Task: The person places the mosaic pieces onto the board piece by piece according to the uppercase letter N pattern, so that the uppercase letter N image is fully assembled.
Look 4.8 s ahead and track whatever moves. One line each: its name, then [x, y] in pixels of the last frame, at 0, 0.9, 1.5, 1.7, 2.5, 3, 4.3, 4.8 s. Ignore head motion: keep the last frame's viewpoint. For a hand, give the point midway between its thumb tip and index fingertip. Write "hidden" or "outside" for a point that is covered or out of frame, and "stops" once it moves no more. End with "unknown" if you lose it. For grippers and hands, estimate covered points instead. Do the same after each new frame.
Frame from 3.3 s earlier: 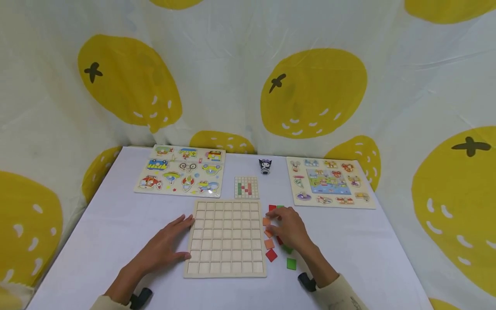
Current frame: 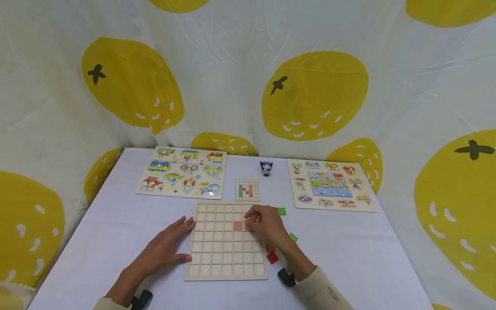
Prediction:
orange square tile: [269, 236] [269, 236] [270, 236] [271, 236] [259, 233] [247, 236] [238, 236] [237, 235]
right hand: [249, 222] [273, 236] [274, 237] [275, 236] [265, 232] [253, 235] [246, 236] [262, 236]

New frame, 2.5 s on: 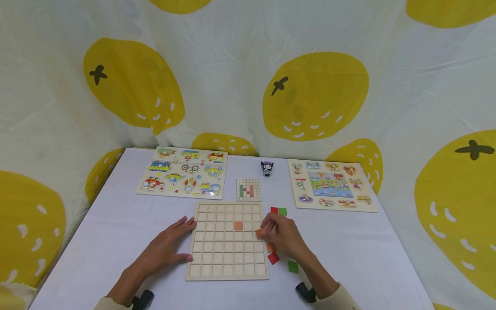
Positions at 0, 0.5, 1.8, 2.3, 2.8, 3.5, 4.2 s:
orange square tile: [260, 233] [248, 236] [239, 236] stops
right hand: [266, 232] [254, 235] [247, 236] [263, 236] [273, 246] [272, 246] [271, 242]

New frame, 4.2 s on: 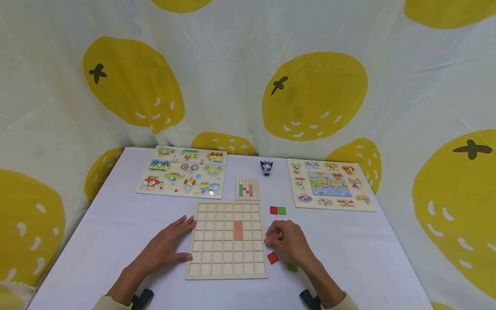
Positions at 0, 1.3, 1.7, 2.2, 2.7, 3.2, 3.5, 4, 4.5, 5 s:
orange square tile: [269, 242] [239, 244] stops
red square tile: [273, 257] [273, 257] [273, 257] [273, 257] [273, 257] [273, 257] [272, 257] [274, 256] [264, 250] [248, 253]
right hand: [271, 241] [245, 243] [244, 246] [249, 242] [266, 245] [273, 257] [276, 259] [277, 260] [269, 252] [255, 253]

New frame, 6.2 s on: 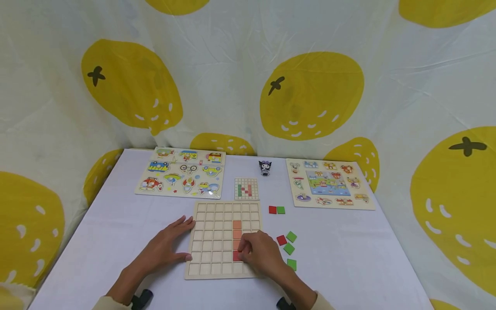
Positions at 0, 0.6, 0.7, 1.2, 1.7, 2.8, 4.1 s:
red square tile: [281, 240] [281, 240] [281, 240] [281, 240] [281, 240] [278, 239] [245, 240]
right hand: [243, 257] [251, 247] [256, 244] [276, 238] [286, 241] [279, 243] [251, 241]

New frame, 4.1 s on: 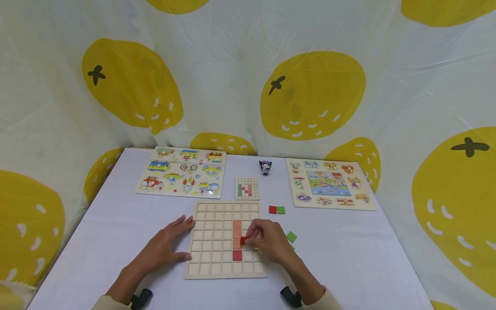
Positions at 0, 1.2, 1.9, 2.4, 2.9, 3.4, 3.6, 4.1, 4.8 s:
red square tile: [244, 240] [227, 245] stops
red square tile: [273, 209] [273, 209] [273, 209] [273, 209] [273, 209] [271, 210] [270, 213] [267, 216] [244, 224]
right hand: [251, 241] [232, 244] [237, 244] [261, 224] [276, 214] [275, 212] [273, 216] [271, 218] [250, 225]

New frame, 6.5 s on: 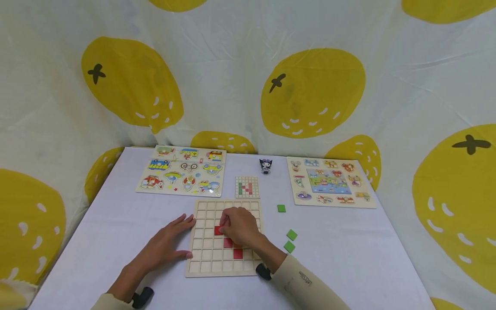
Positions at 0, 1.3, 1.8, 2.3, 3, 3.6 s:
green square tile: [281, 208] [281, 208] [281, 208] [282, 208] [278, 213] [263, 218]
right hand: [224, 230] [253, 216] [278, 210] [288, 210] [283, 215] [268, 217]

